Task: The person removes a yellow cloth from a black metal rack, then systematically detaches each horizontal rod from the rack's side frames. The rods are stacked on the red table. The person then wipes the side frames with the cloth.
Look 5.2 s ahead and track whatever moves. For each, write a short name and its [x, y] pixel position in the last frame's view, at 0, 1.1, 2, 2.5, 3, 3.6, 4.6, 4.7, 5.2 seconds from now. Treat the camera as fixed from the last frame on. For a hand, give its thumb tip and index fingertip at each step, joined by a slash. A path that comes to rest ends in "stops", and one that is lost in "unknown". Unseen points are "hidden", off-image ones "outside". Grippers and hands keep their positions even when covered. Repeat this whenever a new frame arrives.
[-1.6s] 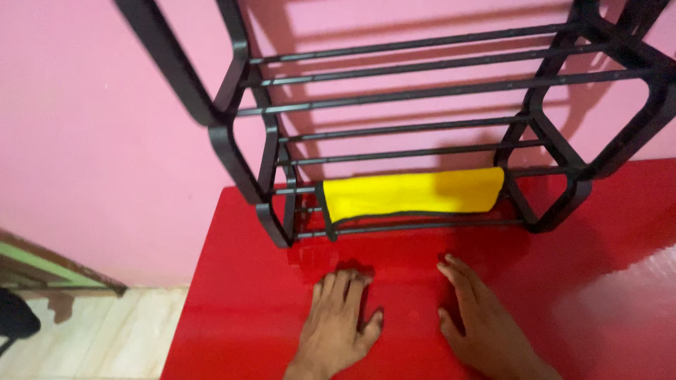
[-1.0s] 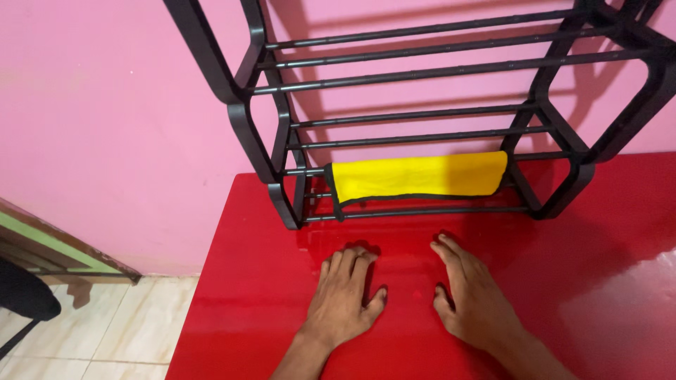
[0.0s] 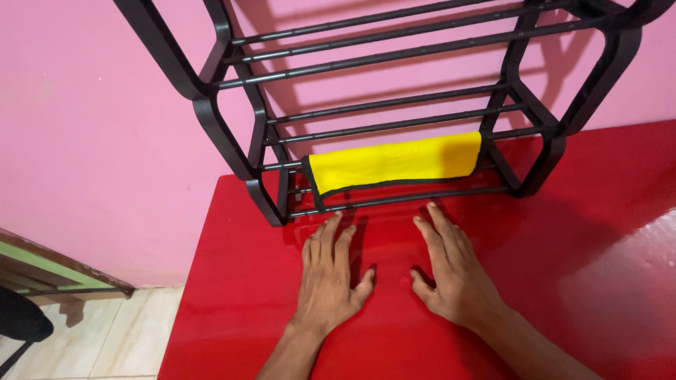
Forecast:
yellow cloth with black trim: [393, 165] [393, 165] [386, 164] [380, 172] [395, 272] [359, 281] [368, 286] [368, 286] [383, 279]
left hand: [369, 273]/[347, 227] [363, 270]/[342, 224] [336, 204]/[311, 176] [311, 209]/[303, 195] [335, 285]/[334, 285] [299, 274]/[297, 263] [296, 285]/[296, 267] [297, 282]/[296, 267] [282, 272]/[278, 251]
right hand: [412, 274]/[420, 218] [415, 270]/[417, 218] [451, 185]/[463, 146] [462, 181]/[459, 169] [457, 251]/[448, 224] [346, 286]/[337, 266] [350, 325]/[340, 275] [346, 334]/[338, 274] [348, 316]/[338, 263]

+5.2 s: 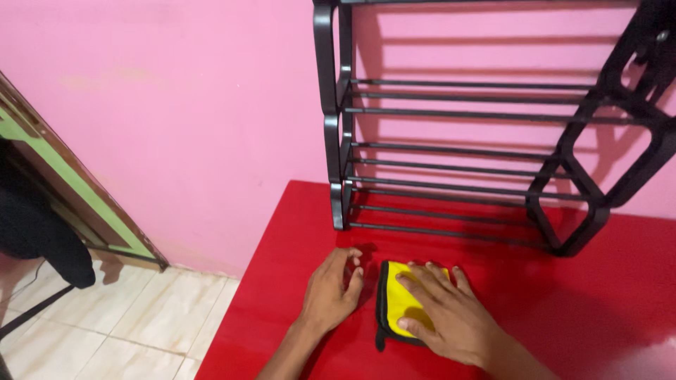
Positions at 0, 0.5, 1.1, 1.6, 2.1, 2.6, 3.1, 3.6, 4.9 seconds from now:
left hand: [357, 270]/[357, 251] [341, 142]/[324, 98] [355, 36]/outside [340, 31]/outside [338, 38]/outside [340, 36]/outside [347, 39]/outside [353, 42]/outside outside
right hand: [405, 322]/[401, 274] [448, 152]/[448, 114] outside outside [354, 2]/outside [355, 1]/outside [359, 5]/outside [359, 2]/outside outside

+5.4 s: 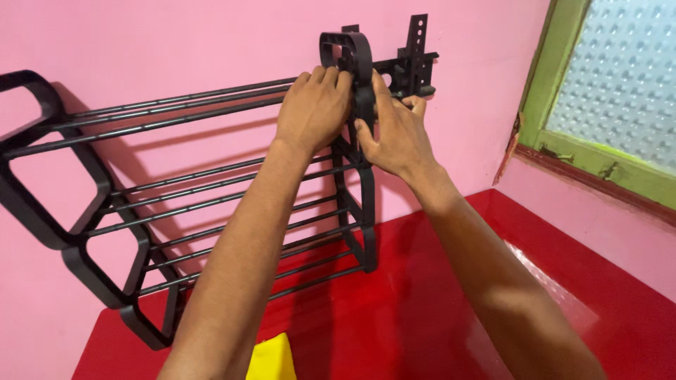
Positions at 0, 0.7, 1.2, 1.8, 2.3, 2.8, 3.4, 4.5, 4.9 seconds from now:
black metal rod: [195, 121] [192, 127] [189, 142] [194, 164] [232, 248] [233, 306] [257, 340] [255, 347] [255, 347]
black metal rod: [203, 107] [203, 107] [203, 107] [203, 107] [203, 107] [203, 107] [203, 107] [203, 107] [188, 99]
left hand: [342, 96]/[340, 91] [342, 100]/[334, 91] [315, 133]/[313, 118] [311, 156]/[312, 143] [312, 167]/[312, 144] [316, 278]/[328, 261] [325, 320]/[330, 301] [316, 84]/[314, 76] [324, 83]/[324, 76]
right hand: [361, 127]/[378, 70] [362, 144]/[377, 86] [361, 149]/[372, 89] [372, 141]/[376, 98] [369, 148]/[371, 106] [364, 156]/[361, 128] [361, 163]/[355, 132] [355, 81]/[346, 20] [355, 98]/[348, 9]

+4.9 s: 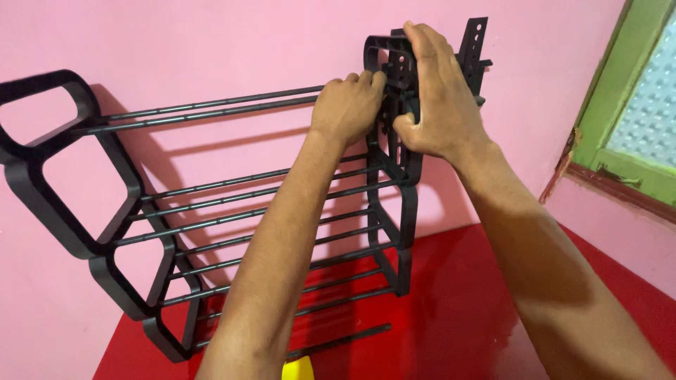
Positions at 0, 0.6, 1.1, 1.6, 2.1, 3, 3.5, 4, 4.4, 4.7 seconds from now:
black metal rod: [241, 110] [241, 108] [238, 117] [264, 109] [236, 113] [267, 116] [272, 110] [277, 111] [281, 126] [281, 189]
left hand: [372, 96]/[372, 90] [389, 100]/[372, 92] [350, 122]/[354, 107] [283, 121]/[294, 85] [124, 107]/[130, 67] [70, 135]/[44, 92] [74, 138]/[41, 94] [70, 133]/[40, 89] [61, 134]/[34, 81] [59, 128]/[36, 81]
right hand: [408, 115]/[411, 25] [412, 112]/[417, 22] [409, 120]/[414, 29] [364, 116]/[349, 43] [255, 136]/[226, 85] [138, 148]/[121, 132] [117, 143]/[152, 137] [117, 142]/[117, 134] [138, 187]/[155, 176] [132, 241]/[130, 229]

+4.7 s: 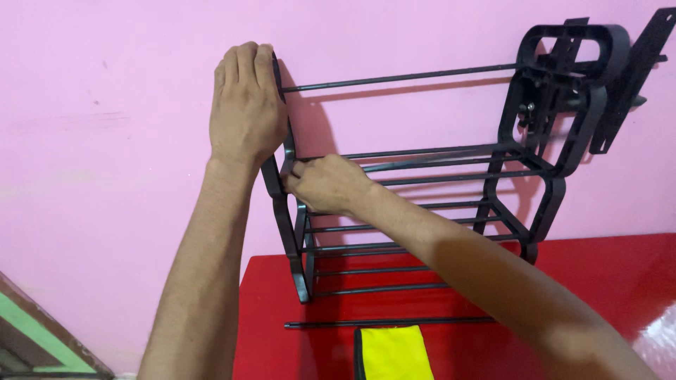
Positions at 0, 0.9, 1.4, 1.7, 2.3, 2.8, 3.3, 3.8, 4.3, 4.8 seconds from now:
black metal rod: [414, 164] [401, 297] [397, 305] stops
black metal rod: [401, 77] [401, 77] [401, 77] [401, 77] [401, 77] [399, 61] [400, 58] [402, 63] [425, 62] [417, 55]
left hand: [268, 86]/[264, 45] [257, 102]/[260, 54] [267, 103]/[255, 76] [268, 112]/[256, 105] [275, 120]/[258, 108] [277, 125]/[263, 115] [275, 123]/[263, 108] [277, 121]/[261, 90] [269, 122]/[255, 84] [271, 125]/[256, 104]
right hand: [292, 189]/[289, 178] [308, 306]/[305, 297] [318, 292]/[318, 289] [327, 166]/[335, 175] [303, 81]/[289, 66] [283, 80]/[280, 69] [279, 82]/[281, 68] [278, 85]/[291, 74] [307, 86]/[334, 75] [330, 65]/[321, 55]

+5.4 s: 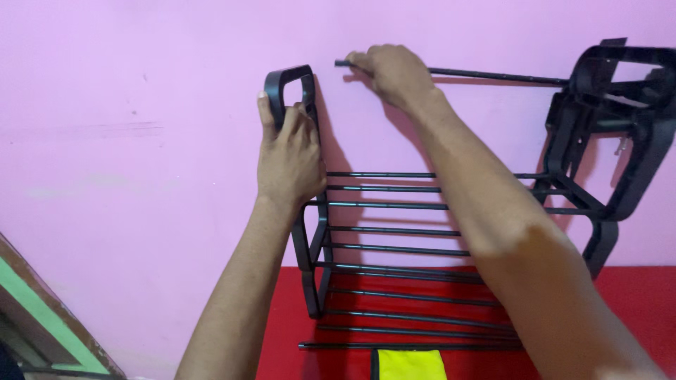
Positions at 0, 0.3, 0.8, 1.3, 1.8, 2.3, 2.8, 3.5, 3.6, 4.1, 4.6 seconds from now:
black metal rod: [452, 73] [444, 68] [467, 82] [467, 212] [408, 322] [423, 330] [432, 336] stops
left hand: [314, 155]/[299, 124] [319, 152]/[303, 121] [312, 151]/[299, 128] [305, 190]/[303, 175] [312, 205]/[301, 204] [326, 208]/[310, 206] [325, 213]/[307, 211] [447, 230]/[443, 204] [482, 234]/[485, 207] [563, 228]/[556, 216] [561, 218]/[557, 213]
right hand: [353, 69]/[353, 64] [331, 74]/[321, 62] [353, 129]/[340, 108] [339, 244]/[333, 233] [308, 335]/[302, 328] [344, 328]/[328, 317] [376, 326]/[367, 315] [587, 251]/[631, 227] [582, 246]/[636, 217] [570, 248]/[619, 220] [564, 254]/[616, 230]

